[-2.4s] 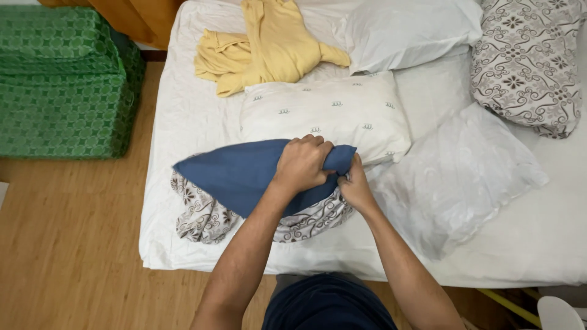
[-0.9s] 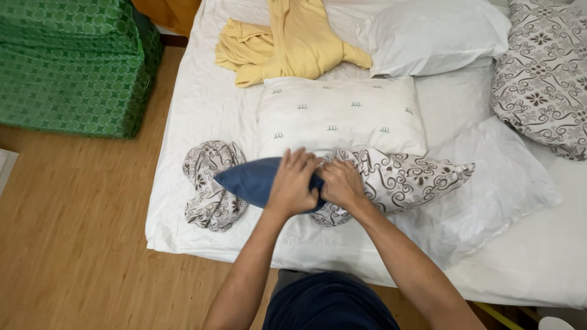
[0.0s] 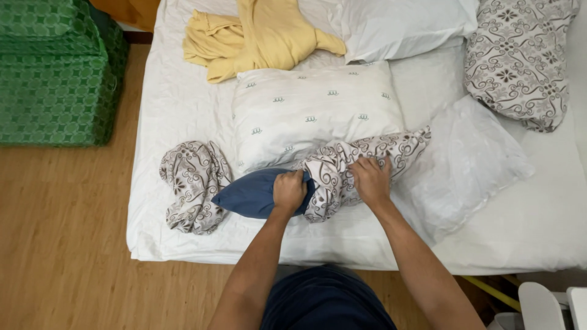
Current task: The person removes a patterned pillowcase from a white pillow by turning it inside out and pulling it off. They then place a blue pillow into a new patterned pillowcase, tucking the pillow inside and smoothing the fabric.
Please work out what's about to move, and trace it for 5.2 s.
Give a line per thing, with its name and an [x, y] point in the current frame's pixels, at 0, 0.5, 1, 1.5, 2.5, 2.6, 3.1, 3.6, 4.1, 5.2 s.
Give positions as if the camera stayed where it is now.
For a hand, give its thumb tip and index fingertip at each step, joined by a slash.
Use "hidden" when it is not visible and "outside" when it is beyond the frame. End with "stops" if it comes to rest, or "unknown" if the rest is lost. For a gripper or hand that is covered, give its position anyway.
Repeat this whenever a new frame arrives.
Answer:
blue pillow: [266, 193] [249, 218] [259, 209] [259, 225] [249, 228] [249, 225] [258, 216] [248, 225] [245, 235] hidden
white and brown patterned pillowcase: [358, 168] [333, 171] [344, 169] [336, 180] [337, 182] [336, 182] [349, 169] [341, 175] [340, 171] [377, 145]
left hand: [303, 181]/[301, 177] [281, 189]/[280, 184] [317, 190]/[311, 169] [315, 195]/[302, 178] [298, 194]/[295, 178] [299, 193]/[297, 179] [322, 198]/[318, 177] [303, 195]/[305, 190] [290, 195]/[293, 185] [318, 180]/[300, 132]
right hand: [353, 172]/[351, 168] [369, 156]/[365, 153] [342, 175]/[342, 174] [352, 180]/[341, 162] [347, 183]/[347, 169] [350, 180]/[351, 177] [332, 180]/[329, 177] [368, 157]/[366, 156] [380, 136]/[378, 139] [328, 164]/[323, 159]

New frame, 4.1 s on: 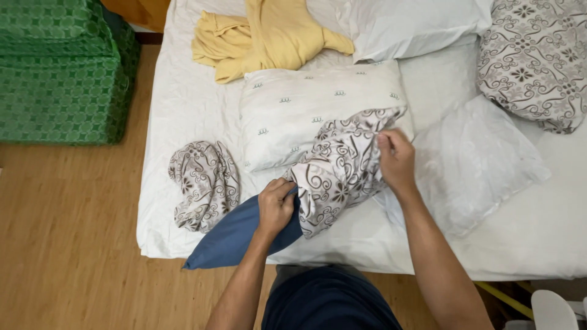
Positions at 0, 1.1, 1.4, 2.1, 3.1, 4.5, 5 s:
blue pillow: [246, 233] hidden hidden [317, 220] [319, 220] [337, 178] [356, 173]
white and brown patterned pillowcase: [342, 170] [377, 144] [353, 162] [345, 157] [294, 176] [265, 186] [258, 180]
left hand: [290, 194]/[294, 184] [317, 179]/[298, 130] [299, 174]/[309, 137] [275, 143]/[271, 141] [305, 153]/[301, 129] [291, 163]/[294, 161] [256, 146]/[260, 147]
right hand: [383, 135]/[381, 138] [329, 163]/[323, 157] [392, 145]/[400, 131] [419, 126]/[410, 124] [356, 160]/[357, 150] [343, 170]/[334, 148] [332, 166]/[330, 164]

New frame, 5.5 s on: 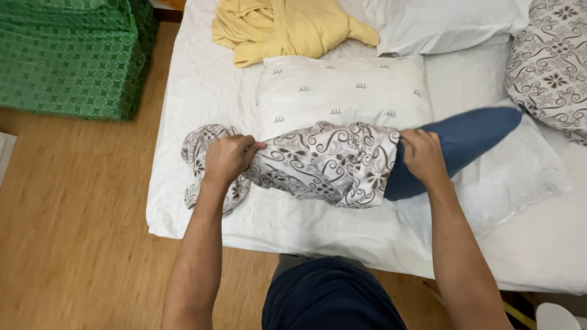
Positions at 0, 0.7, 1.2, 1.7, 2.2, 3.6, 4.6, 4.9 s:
blue pillow: [447, 149] [425, 169] [431, 175] [419, 179] [414, 184] [392, 129] [379, 128] [380, 126]
white and brown patterned pillowcase: [321, 165] [313, 170] [315, 164] [300, 171] [295, 184] [303, 150] [294, 142] [294, 134]
left hand: [265, 146]/[251, 149] [311, 174]/[314, 157] [261, 148]/[267, 139] [335, 160]/[331, 140] [328, 166]/[325, 167] [318, 173]/[306, 153] [282, 159]/[275, 155] [307, 161]/[293, 144]
right hand: [404, 139]/[400, 137] [375, 168]/[369, 162] [401, 161]/[394, 157] [390, 172]/[381, 168] [339, 193]/[348, 175] [355, 161]/[357, 141] [374, 130]/[371, 131] [366, 121]/[367, 121]

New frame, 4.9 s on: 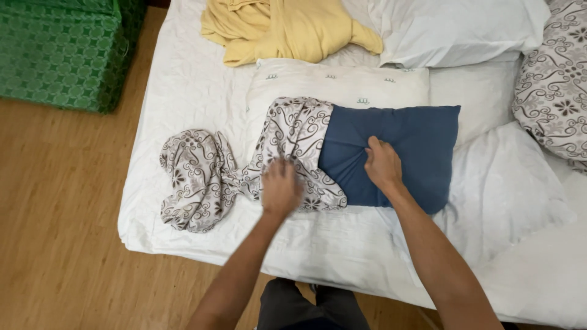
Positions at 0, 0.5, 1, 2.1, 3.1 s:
blue pillow: [385, 156] [395, 151] [404, 139] [457, 183] [341, 129]
white and brown patterned pillowcase: [291, 154] [301, 144] [307, 134] [313, 157] [127, 190]
left hand: [304, 184]/[289, 165] [315, 178]/[323, 169] [321, 158]/[329, 151] [297, 172]/[298, 147] [127, 207]/[107, 183]
right hand: [371, 149]/[372, 149] [379, 131]/[377, 130] [379, 165]/[372, 147] [465, 162]/[445, 142] [388, 118]/[370, 101]

